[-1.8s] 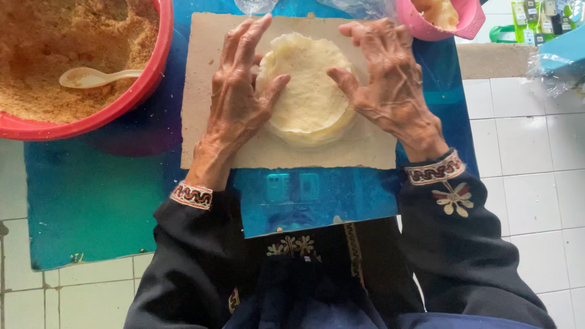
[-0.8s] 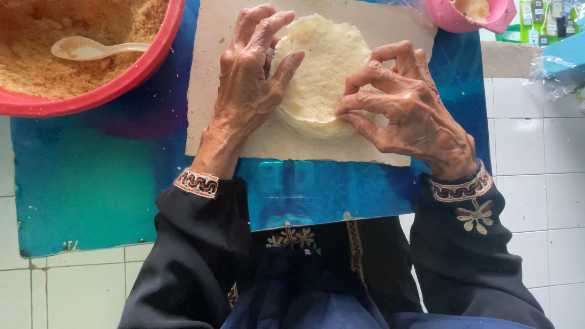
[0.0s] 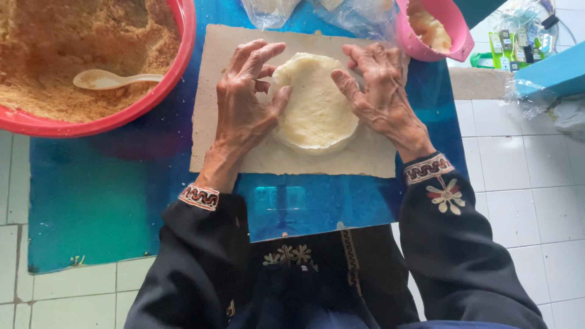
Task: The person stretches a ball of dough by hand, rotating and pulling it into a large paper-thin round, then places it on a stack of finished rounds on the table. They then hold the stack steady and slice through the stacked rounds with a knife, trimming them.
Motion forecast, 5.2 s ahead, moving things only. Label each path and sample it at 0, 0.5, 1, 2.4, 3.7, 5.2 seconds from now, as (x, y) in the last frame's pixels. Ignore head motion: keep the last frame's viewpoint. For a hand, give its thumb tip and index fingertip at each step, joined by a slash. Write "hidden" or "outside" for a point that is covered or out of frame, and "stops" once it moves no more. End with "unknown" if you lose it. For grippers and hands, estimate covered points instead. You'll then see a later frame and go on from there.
stack of thin dough rounds: (315, 102) (315, 96) (315, 100) (310, 112) (287, 113) (294, 135)
left hand: (287, 88)/(284, 43) (295, 91)/(300, 51) (303, 90)/(286, 47) (288, 95)/(284, 57) (268, 90)/(249, 37) (272, 118)/(248, 69)
right hand: (330, 79)/(342, 47) (315, 88)/(317, 56) (327, 78)/(318, 54) (314, 85)/(313, 41) outside outside

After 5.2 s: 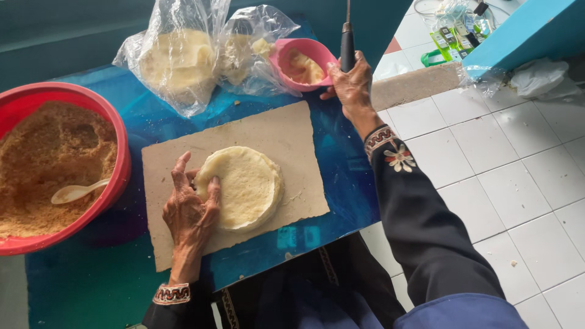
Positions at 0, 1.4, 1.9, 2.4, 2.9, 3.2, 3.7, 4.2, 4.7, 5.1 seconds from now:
stack of thin dough rounds: (239, 188) (254, 191) (249, 196) (248, 196) (250, 195) (250, 195) (245, 198) stops
dark-handled knife: (347, 18) (319, 144) (313, 147) (318, 146) (288, 196) (268, 212) (255, 222) stops
left hand: (215, 182)/(183, 152) (244, 186)/(205, 163) (278, 210)/(253, 170) (232, 181)/(213, 155) (209, 168)/(202, 151) (233, 191)/(217, 173) (231, 199)/(220, 177) (216, 192)/(209, 179) (220, 192)/(210, 179) (228, 193)/(214, 181)
right hand: (323, 54)/(335, 52) (318, 183)/(321, 175) (315, 187)/(317, 177) (322, 185)/(321, 168) (313, 247)/(313, 215) (295, 254)/(291, 219) (277, 262)/(269, 231) (271, 271)/(266, 234) (272, 271)/(264, 235) (278, 270)/(270, 233)

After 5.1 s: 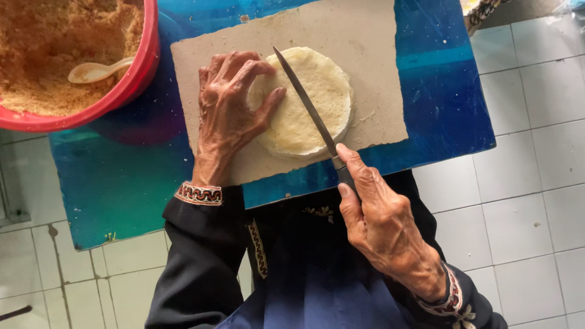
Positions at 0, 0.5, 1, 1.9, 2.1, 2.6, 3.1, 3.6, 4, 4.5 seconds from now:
stack of thin dough rounds: (301, 102) (301, 104) (298, 105) (300, 104) (306, 101) (308, 100) (310, 98) (310, 99) stops
dark-handled knife: (322, 130) (313, 127) (310, 132) (309, 127) (309, 124) (315, 118) (311, 108) (316, 109) (313, 108) (318, 112)
left hand: (283, 92)/(269, 73) (281, 93)/(271, 73) (272, 93)/(264, 74) (277, 97)/(269, 78) (286, 107)/(280, 83) (298, 115)/(285, 77) (303, 115)/(286, 76) (306, 115)/(288, 77) (305, 116)/(288, 78) (321, 138)/(294, 95)
right hand: (343, 188)/(345, 142) (334, 182)/(330, 137) (324, 189)/(324, 145) (328, 188)/(322, 138) (331, 187)/(323, 137) (337, 180)/(330, 131) (337, 170)/(326, 118) (343, 169)/(332, 115) stops

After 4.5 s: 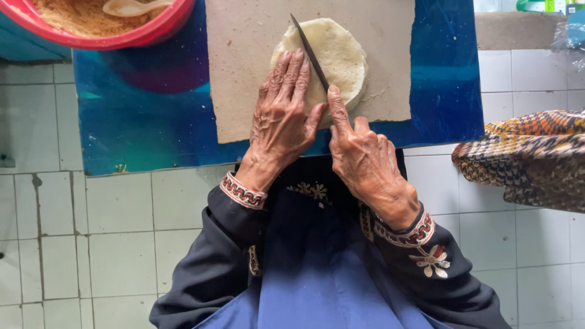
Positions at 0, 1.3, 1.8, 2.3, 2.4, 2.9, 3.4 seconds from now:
stack of thin dough rounds: (320, 69) (314, 80) (318, 83) (323, 88) (323, 89) (322, 85) (321, 84)
dark-handled knife: (323, 79) (317, 90) (312, 84) (323, 99) (321, 100) (326, 110) (330, 122)
left hand: (321, 106)/(303, 60) (311, 99)/(292, 51) (314, 101)/(293, 56) (315, 101)/(296, 62) (316, 100)/(296, 61) (317, 97)/(296, 56) (314, 96)/(293, 52)
right hand: (337, 137)/(335, 86) (332, 145)/(333, 96) (329, 140)/(326, 92) (338, 156)/(336, 112) (336, 155)/(335, 111) (339, 165)/(339, 121) (341, 177)/(342, 135)

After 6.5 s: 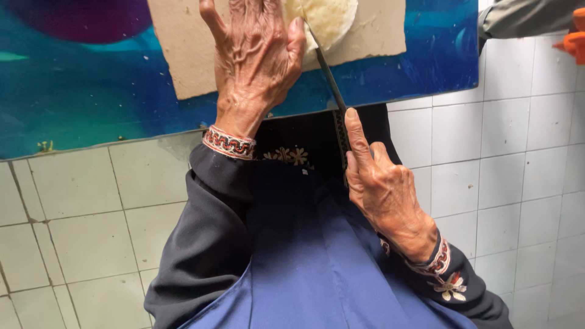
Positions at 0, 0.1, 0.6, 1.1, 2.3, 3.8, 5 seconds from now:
stack of thin dough rounds: hidden (312, 16) (314, 13) (310, 9) (307, 12) outside outside
dark-handled knife: (335, 91) (338, 89) (348, 82) (339, 87) (355, 124) (303, 1) (306, 2)
right hand: (352, 158)/(354, 114) (355, 155)/(357, 111) (364, 150)/(369, 103) (356, 148)/(361, 95) (375, 190)/(379, 143) (317, 79)/(319, 18) (325, 78)/(325, 11)

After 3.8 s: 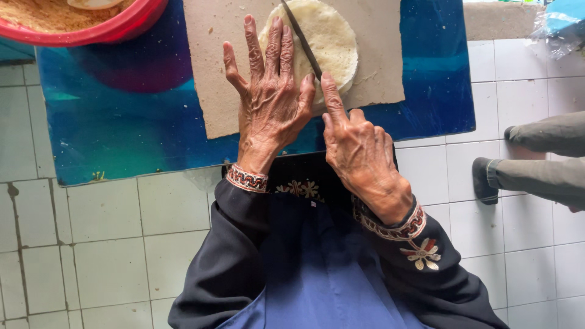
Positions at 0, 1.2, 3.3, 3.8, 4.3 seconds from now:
stack of thin dough rounds: (309, 52) (310, 53) hidden (320, 86) (317, 79)
dark-handled knife: (313, 61) (315, 62) (339, 112) (322, 82) (325, 98)
left hand: (311, 80)/(284, 29) (302, 66)/(288, 17) unknown
right hand: (325, 123)/(327, 74) (332, 122)/(331, 70) (351, 166)/(351, 122) (334, 135)/(332, 91) (342, 157)/(342, 117)

